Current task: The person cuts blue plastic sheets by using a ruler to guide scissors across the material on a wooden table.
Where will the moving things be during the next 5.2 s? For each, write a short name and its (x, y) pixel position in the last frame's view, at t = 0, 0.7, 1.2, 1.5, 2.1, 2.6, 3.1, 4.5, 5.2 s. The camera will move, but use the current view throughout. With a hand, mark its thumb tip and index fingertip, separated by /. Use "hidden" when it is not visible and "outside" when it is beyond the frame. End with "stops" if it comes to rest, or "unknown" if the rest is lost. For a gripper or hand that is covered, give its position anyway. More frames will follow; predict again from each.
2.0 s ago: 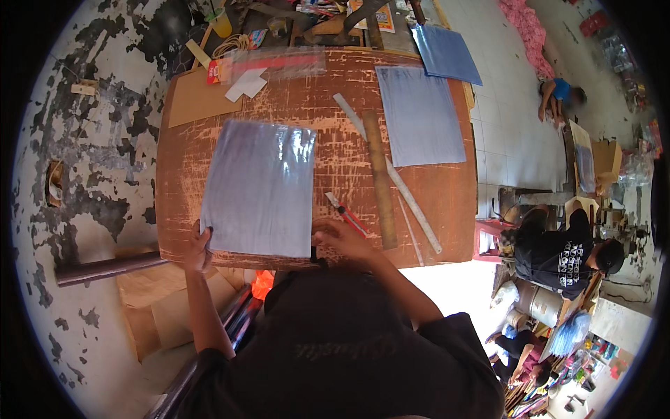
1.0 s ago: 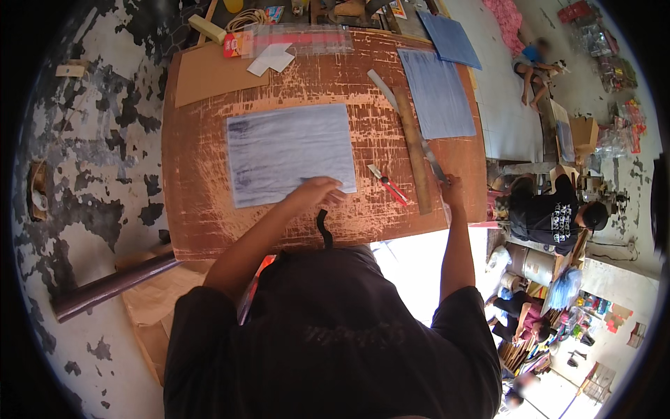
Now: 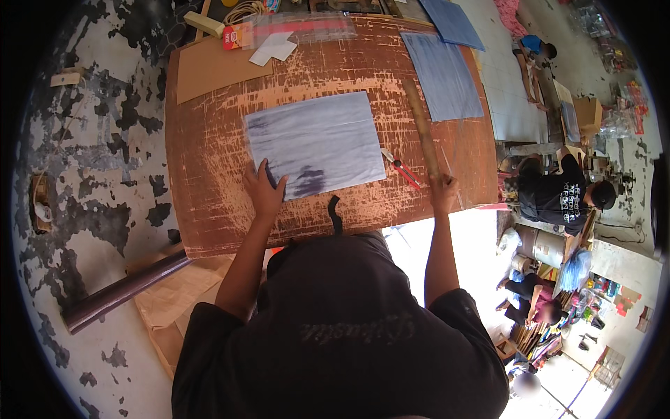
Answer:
pale blue plastic sheet stack: (314, 144) (321, 148) (327, 156) stops
long silver metal ruler: (434, 141) (435, 130) (427, 129) (422, 140) (424, 122) (419, 131) stops
wide brown ruler: (425, 136) (425, 136) (425, 136) (425, 136) (425, 136) (428, 137) (428, 138) (354, 151) (351, 150)
left hand: (287, 177)/(264, 160) (284, 182)/(267, 164) (275, 190)/(259, 173) (295, 174)/(282, 151) (289, 182)/(276, 158) (289, 182)/(276, 159) (292, 181)/(279, 158) (311, 170)/(303, 145) (342, 157)/(341, 125)
right hand: (433, 176)/(446, 180) (431, 171)/(444, 170) (424, 169)/(433, 163) (416, 164)/(422, 156) (426, 175)/(431, 165) (431, 175)/(440, 165) (429, 171)/(439, 167) (354, 207)/(370, 189) (351, 214)/(368, 194)

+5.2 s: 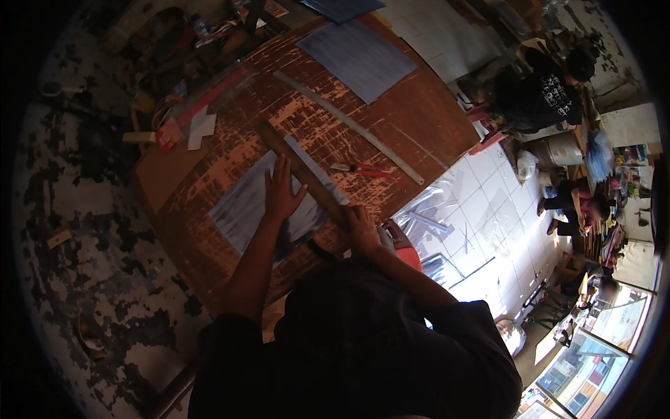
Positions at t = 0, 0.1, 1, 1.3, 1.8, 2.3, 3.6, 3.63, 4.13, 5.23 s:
red utility knife: (359, 170) (359, 170) (359, 170) (359, 170) (359, 170) (359, 170) (357, 169) (357, 169) (359, 166) (297, 144)
left hand: (306, 185)/(288, 159) (307, 184)/(289, 157) (315, 184)/(290, 151) (316, 186)/(290, 150) (316, 187)/(290, 151) (316, 187)/(289, 151) (320, 193)/(287, 152) stops
right hand: (341, 230)/(346, 206) (342, 230)/(346, 206) (348, 226)/(352, 203) (348, 225)/(352, 203) (347, 226)/(351, 206) (347, 226)/(351, 204) (360, 176)/(355, 159) (359, 176)/(354, 160) (360, 173)/(358, 160) (295, 149)/(302, 147)

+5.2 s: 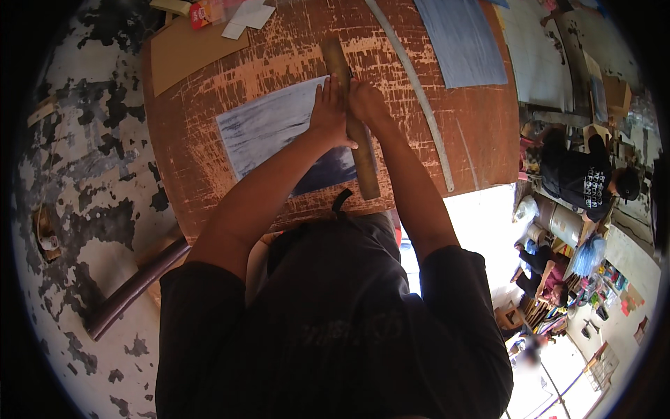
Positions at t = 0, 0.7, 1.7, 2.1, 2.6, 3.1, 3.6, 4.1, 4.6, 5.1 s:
red utility knife: (356, 86) (371, 146) (360, 87) (358, 97) (383, 193) (359, 84) (369, 131) (387, 155) (356, 85) (384, 193)
right hand: (349, 88)/(356, 89) (368, 149)/(373, 151) (352, 100)/(356, 90) (353, 108)/(358, 103) (382, 200)/(386, 200) (353, 80)/(358, 86) (361, 139)/(369, 140) (383, 165)/(385, 163) (352, 85)/(358, 91) (384, 199)/(386, 201)

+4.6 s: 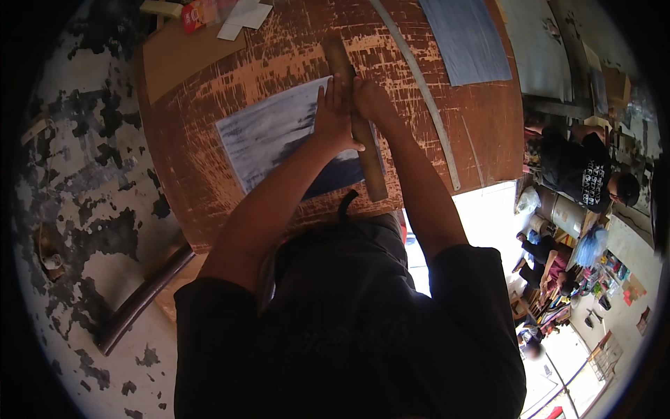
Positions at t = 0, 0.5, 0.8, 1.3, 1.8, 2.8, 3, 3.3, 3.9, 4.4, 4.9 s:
red utility knife: (358, 84) (390, 192) (387, 129) (358, 83) (380, 159) (387, 152) (387, 148) (388, 147) (390, 143) (446, 263) (379, 171)
left hand: (358, 147)/(345, 86) (358, 149)/(341, 85) (357, 148)/(341, 84) (356, 148)/(344, 87) (358, 148)/(341, 84) (323, 163)/(299, 125) (296, 173)/(267, 145) stops
right hand: (354, 85)/(359, 90) (390, 199)/(392, 200) (386, 139)/(388, 140) (354, 82)/(359, 88) (381, 160)/(384, 169) (373, 159)/(387, 154) (373, 157)/(385, 150) (376, 154)/(386, 151) (381, 150)/(390, 148) (435, 260)/(441, 259) (370, 180)/(385, 173)

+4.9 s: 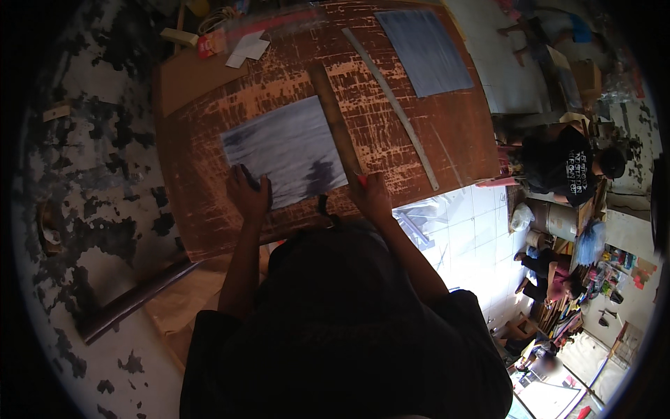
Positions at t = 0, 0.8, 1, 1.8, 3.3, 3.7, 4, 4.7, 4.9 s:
pale blue plastic sheet stack: (285, 153) (323, 142) (335, 138) stops
long silver metal ruler: (396, 106) (396, 106) (396, 106) (394, 99) (373, 105) (378, 100) stops
wide brown ruler: (337, 130) (330, 137) (305, 145) (288, 153) stops
red utility knife: (362, 180) (371, 187) (345, 195) (423, 131) (422, 83) (407, 83) stops
left hand: (262, 177)/(235, 166) (276, 169)/(256, 159) (288, 166)/(269, 151) (306, 172)/(285, 140) (301, 134)/(276, 123) (297, 137)/(276, 125) (300, 145)/(283, 128) (304, 148)/(283, 129) unknown
right hand: (355, 189)/(368, 181) (355, 197)/(371, 189) (330, 206)/(347, 195) (420, 135)/(424, 131) (420, 94)/(427, 89) (406, 93)/(410, 88) stops

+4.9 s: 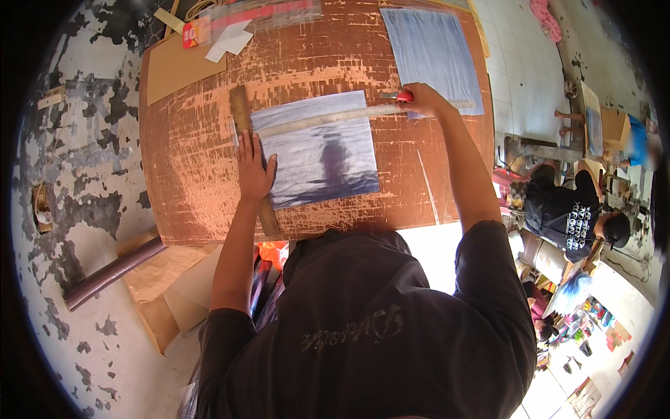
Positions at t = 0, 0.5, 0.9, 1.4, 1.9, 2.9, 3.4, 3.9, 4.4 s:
long silver metal ruler: (368, 111) (368, 111) (365, 111) (383, 171) (378, 178) stops
red utility knife: (402, 95) (401, 96) (402, 95) (430, 160) (421, 165) (415, 160) (414, 161) (413, 161) (420, 160)
right hand: (398, 108)/(405, 101) (398, 108)/(403, 101) (400, 107)/(408, 100) (423, 168)/(433, 163) (415, 173)/(424, 165) (410, 171)/(417, 163) (409, 172)/(418, 164) (408, 172)/(416, 164) (414, 169)/(424, 161)

